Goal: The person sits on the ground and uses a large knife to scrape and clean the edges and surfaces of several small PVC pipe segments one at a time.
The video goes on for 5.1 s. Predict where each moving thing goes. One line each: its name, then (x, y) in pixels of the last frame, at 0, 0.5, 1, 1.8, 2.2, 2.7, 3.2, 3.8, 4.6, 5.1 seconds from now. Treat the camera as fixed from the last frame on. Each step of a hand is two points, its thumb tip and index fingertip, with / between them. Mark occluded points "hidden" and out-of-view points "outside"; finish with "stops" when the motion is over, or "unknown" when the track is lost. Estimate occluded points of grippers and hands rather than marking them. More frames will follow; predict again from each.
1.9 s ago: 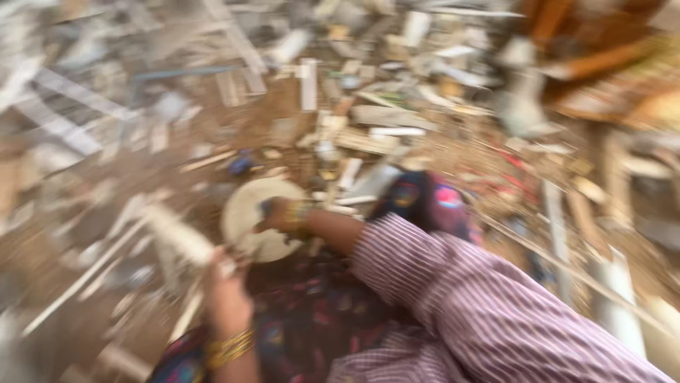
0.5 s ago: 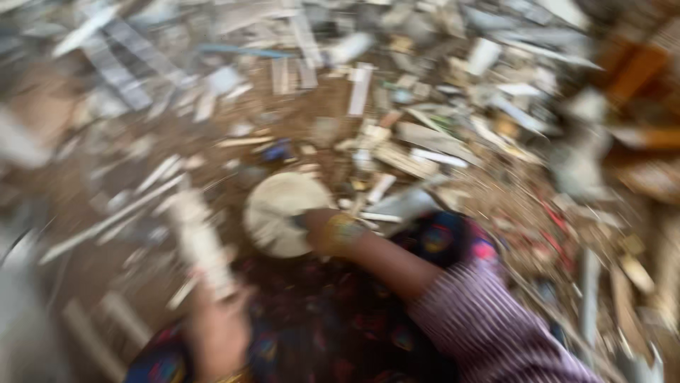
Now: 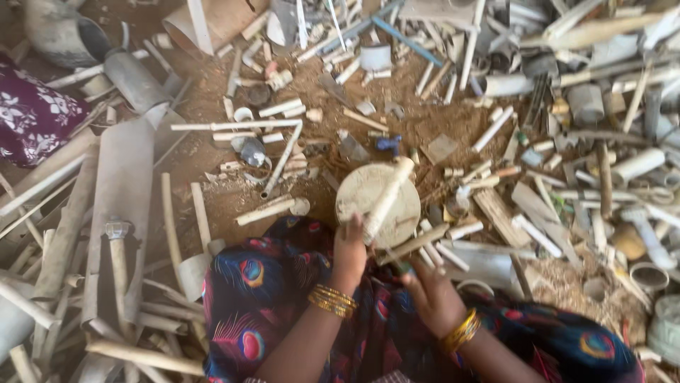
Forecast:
short off-white PVC pipe segment: (387, 199) (391, 207) (394, 203) (397, 200) (404, 203) (408, 206) (407, 203) (406, 201) (393, 199) (388, 193)
large knife with blue-green handle: (391, 255) (401, 243) (405, 238) (407, 234) (373, 232) (391, 237) (401, 236) (401, 242) (413, 235) (399, 247)
left hand: (353, 216)/(371, 223) (363, 223)/(379, 225) (366, 221)/(380, 230) (368, 217)/(377, 227) (370, 213)/(381, 226) (373, 214)/(391, 211) (373, 215)/(390, 211) (371, 217)/(389, 212) (359, 214)/(379, 217) (358, 214)/(375, 212)
right hand: (405, 272)/(405, 253) (407, 267)/(408, 253) (410, 259)/(410, 243) (410, 255)/(415, 240) (401, 261)/(406, 242) (402, 260)/(407, 242) (405, 259)/(410, 241) (407, 258)/(413, 240) (414, 260)/(417, 245) (406, 264)/(411, 250)

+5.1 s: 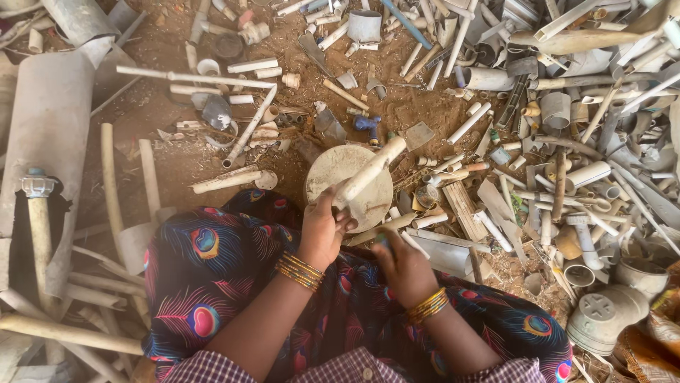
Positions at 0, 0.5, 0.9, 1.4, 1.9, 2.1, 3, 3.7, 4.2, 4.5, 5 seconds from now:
short off-white PVC pipe segment: (369, 171) (373, 179) (370, 187) (381, 209) (350, 186) (353, 192) (357, 200) (361, 200) (361, 201) (358, 200) (356, 204)
large knife with blue-green handle: (372, 228) (345, 215) (397, 212) (444, 187) (394, 192) (364, 198) (366, 197) (429, 172) (401, 186) (377, 196) (379, 202)
left hand: (334, 189)/(352, 189) (333, 186)/(353, 181) (338, 194)/(355, 189) (328, 179)/(360, 191) (341, 195)/(353, 190) (343, 199)/(354, 198) (352, 209)/(360, 202) (354, 212)/(359, 202) (357, 214)/(363, 206) (355, 211)/(360, 205) (355, 211)/(359, 212)
right hand: (377, 246)/(383, 232) (372, 250)/(376, 234) (401, 223)/(397, 225) (424, 220)/(427, 226) (398, 227)/(376, 227) (387, 231)/(391, 218) (392, 228)/(399, 211) (428, 195)/(433, 187) (406, 218)/(413, 221) (390, 233)/(400, 227) (394, 229)/(399, 223)

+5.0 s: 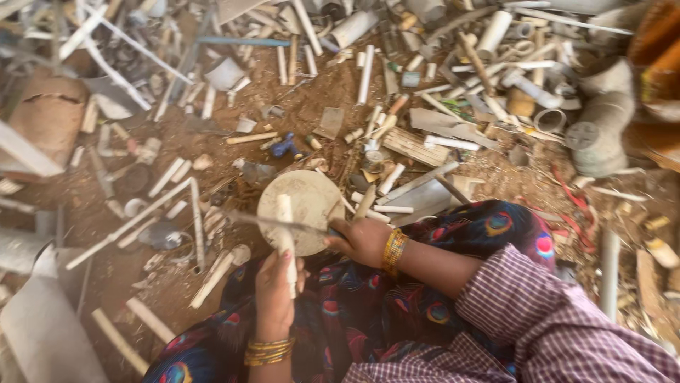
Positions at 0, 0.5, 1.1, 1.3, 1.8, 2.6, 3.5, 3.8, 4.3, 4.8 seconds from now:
short off-white PVC pipe segment: (287, 245) (289, 245) (293, 238) (300, 239) (298, 238) (289, 242) (290, 242) (291, 242) (290, 242) (283, 244)
large knife with blue-green handle: (303, 228) (300, 244) (292, 240) (292, 222) (300, 222) (302, 236) (303, 228) (303, 215) (319, 199) (299, 237)
left hand: (288, 252)/(297, 246) (290, 251)/(298, 251) (297, 248)/(302, 239) (303, 250)/(309, 243) (303, 251)/(310, 242) (293, 250)/(299, 241) (293, 252)/(299, 238) (293, 252)/(297, 237) (293, 253)/(301, 241) (280, 251)/(300, 242)
right hand: (329, 240)/(335, 227) (327, 249)/(329, 233) (324, 247)/(328, 235) (324, 240)/(334, 229) (324, 232)/(327, 217) (328, 245)/(333, 232) (329, 232)/(330, 225) (335, 220)/(337, 229) (340, 205)/(343, 225) (333, 241)/(329, 228)

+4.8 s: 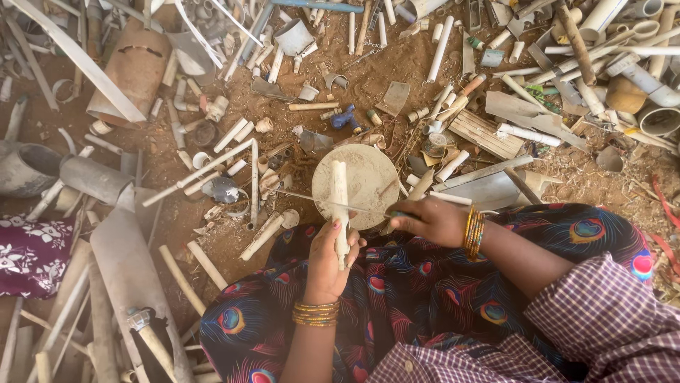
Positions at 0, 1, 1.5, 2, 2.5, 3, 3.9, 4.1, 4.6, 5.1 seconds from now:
short off-white PVC pipe segment: (340, 214) (340, 213) (327, 224) (348, 223) (389, 222) (348, 221) stops
large knife with blue-green handle: (356, 210) (383, 164) (353, 188) (395, 173) (420, 150) (343, 221) (364, 201) (361, 179) (363, 183) (360, 215)
left hand: (337, 219)/(357, 214) (351, 225)/(344, 206) (324, 222)/(336, 205) (351, 224)/(348, 204) (374, 249)/(375, 218) (352, 224)/(359, 218) (350, 227)/(354, 217) stops
right hand: (391, 219)/(386, 205) (382, 198)/(382, 200) (366, 232)/(369, 213) (382, 195)/(389, 205) (399, 185)/(408, 187) (381, 231)/(382, 218) (391, 213)/(389, 197) (393, 203)/(398, 185) (390, 203)/(396, 185) (390, 224)/(385, 214)

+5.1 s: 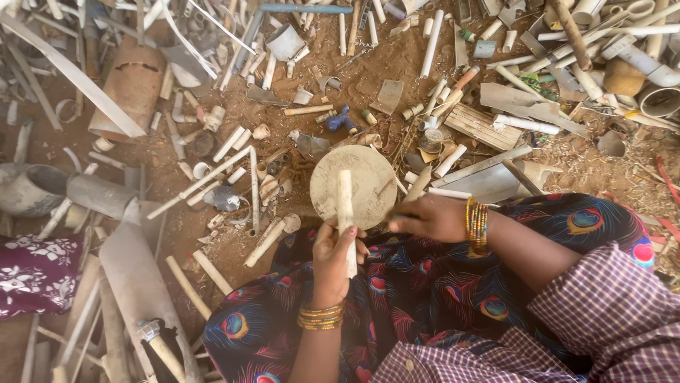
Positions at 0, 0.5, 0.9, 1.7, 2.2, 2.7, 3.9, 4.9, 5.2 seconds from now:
large knife with blue-green handle: (359, 218) (368, 181) (370, 223) (372, 193) (371, 210) (367, 210) (358, 212) (366, 187) (361, 182)
left hand: (353, 229)/(350, 220) (352, 232)/(352, 221) (358, 235)/(352, 220) (364, 240)/(350, 221) (362, 238)/(348, 221) (359, 237)/(351, 221) (355, 233)/(358, 215) (345, 234)/(361, 214) (336, 235)/(352, 217)
right hand: (389, 226)/(385, 216) (399, 200)/(403, 189) (399, 234)/(391, 221) (403, 213)/(405, 202) (396, 226)/(390, 211) (394, 221)/(391, 206) (389, 226)/(385, 210) (398, 213)/(399, 201) (392, 209)/(395, 195)

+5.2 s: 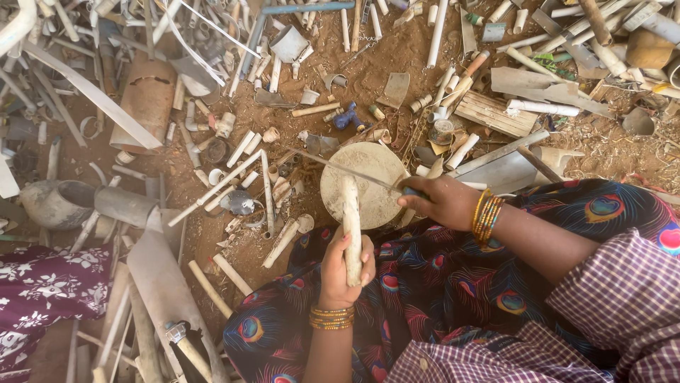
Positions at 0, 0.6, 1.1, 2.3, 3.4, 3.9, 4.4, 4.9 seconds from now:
short off-white PVC pipe segment: (352, 230) (351, 224) (353, 225) outside hidden hidden hidden hidden
large knife with blue-green handle: (368, 178) (374, 226) (368, 219) (434, 86) (581, 113) (660, 122) (669, 89) (516, 75)
left hand: (345, 233)/(360, 214) (335, 224)/(359, 241) (339, 225)/(363, 207) outside (228, 323)/(249, 291) (252, 309)/(270, 281) (255, 306)/(271, 282) (303, 271)/(311, 250)
right hand: (400, 204)/(404, 189) (405, 239)/(399, 229) (408, 240)/(407, 228) (445, 115)/(442, 126) (594, 154)/(607, 145) (648, 157)/(664, 138) (657, 153)/outside (523, 103)/(530, 86)

